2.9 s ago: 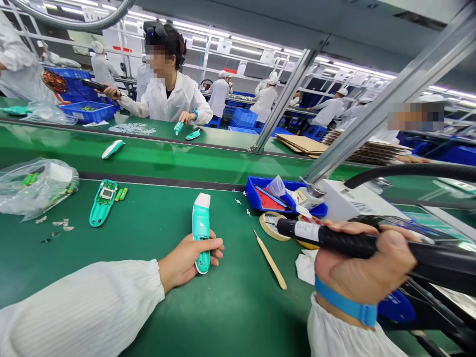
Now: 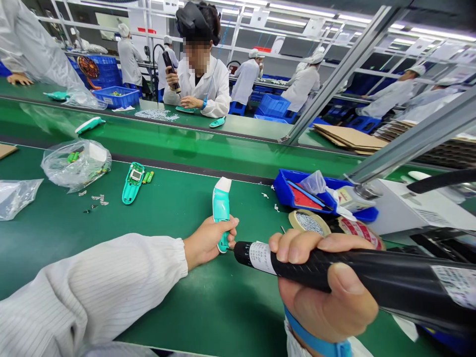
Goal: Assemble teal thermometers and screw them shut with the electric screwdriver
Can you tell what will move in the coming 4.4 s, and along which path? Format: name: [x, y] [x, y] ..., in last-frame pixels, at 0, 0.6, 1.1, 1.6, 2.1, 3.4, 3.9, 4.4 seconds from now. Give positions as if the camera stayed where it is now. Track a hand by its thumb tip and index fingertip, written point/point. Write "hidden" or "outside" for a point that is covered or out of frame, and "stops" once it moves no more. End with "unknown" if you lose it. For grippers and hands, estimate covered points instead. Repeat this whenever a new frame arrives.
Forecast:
teal and white thermometer with white cap: [221, 213] [199, 194] [189, 200] [194, 191] [202, 200] [189, 243] [178, 231] [194, 217]
black electric screwdriver: [350, 275] hidden [284, 278] [279, 245] stops
left hand: [243, 218]/[234, 221] [220, 200]/[213, 201] [202, 195]/[201, 202] [198, 205]/[190, 199] [200, 218]/[196, 198] [197, 212]/[212, 240] [187, 191]/[213, 214] [207, 229]/[199, 205]
right hand: [345, 264]/[326, 250] [290, 303]/[306, 267] [272, 245]/[258, 237] [199, 232]/[197, 212] [220, 174]/[204, 181] [203, 189]/[183, 210] [203, 191]/[188, 194] [206, 187]/[201, 193]

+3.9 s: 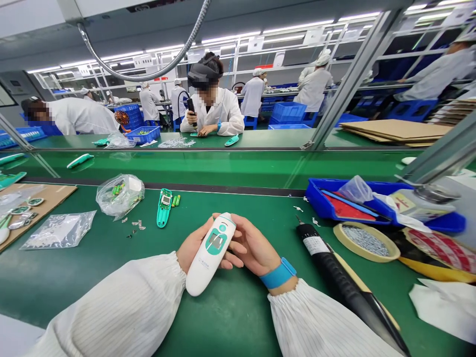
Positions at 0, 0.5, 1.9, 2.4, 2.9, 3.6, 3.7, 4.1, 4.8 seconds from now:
teal and white thermometer with white cap: [210, 254] [224, 240] [185, 206] [186, 218] [188, 231] [193, 233] [194, 234] [196, 230] [196, 226]
pair of green batteries: [176, 200] [176, 200] hidden hidden hidden [223, 234] [221, 236] [211, 249] [214, 242]
left hand: [214, 214]/[243, 235] [239, 252]/[227, 226] [204, 210]/[206, 197] unknown
right hand: [230, 213]/[215, 216] [232, 209]/[227, 215] unknown

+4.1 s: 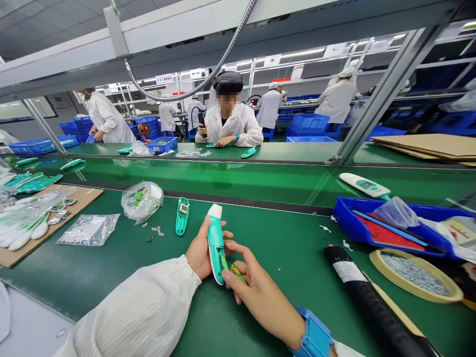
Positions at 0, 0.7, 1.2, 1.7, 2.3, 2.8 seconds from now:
teal and white thermometer with white cap: [216, 244] [217, 240] [219, 244] [217, 237] [238, 181] [234, 179]
left hand: [209, 214]/[225, 223] [218, 220]/[225, 221] [225, 224]/[231, 226] [232, 245]/[223, 220] [244, 179]/[238, 175] [236, 212]/[235, 203]
right hand: [223, 267]/[224, 247] [224, 255]/[230, 256] [229, 253]/[232, 251] [229, 255]/[235, 243] [227, 265]/[220, 262] [224, 266]/[219, 270]

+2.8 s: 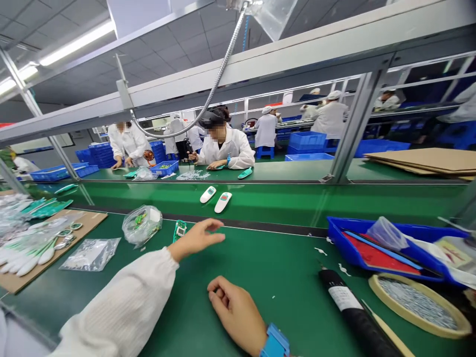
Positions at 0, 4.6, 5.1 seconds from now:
teal and white thermometer with bare probe tip: hidden outside [75, 238]
left hand: [224, 234]/[224, 225] outside [65, 247]/[61, 242]

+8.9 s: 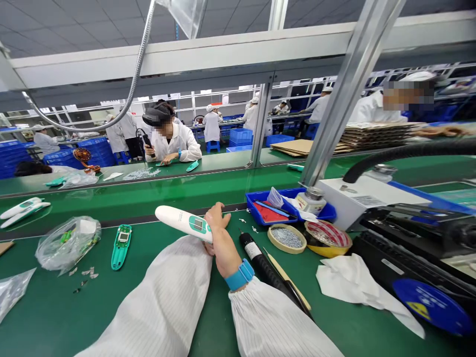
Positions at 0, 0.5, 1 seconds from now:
black electric screwdriver: [268, 275] [268, 275] [277, 289]
teal and white thermometer with bare probe tip: hidden [181, 240] [185, 270]

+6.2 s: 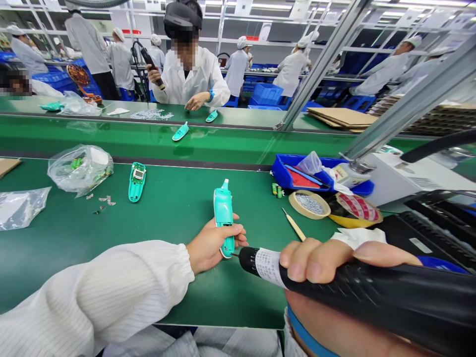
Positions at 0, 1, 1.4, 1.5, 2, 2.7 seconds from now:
black electric screwdriver: hidden hidden outside [408, 343] [340, 251] hidden
teal and white thermometer with bare probe tip: [224, 219] [235, 224] [321, 167] [322, 164] [242, 225] [308, 215]
left hand: [241, 227]/[237, 217] [263, 240]/[248, 222] [336, 191]/[328, 183] [339, 189]/[333, 181] [244, 200]/[257, 212] [239, 222]/[248, 217]

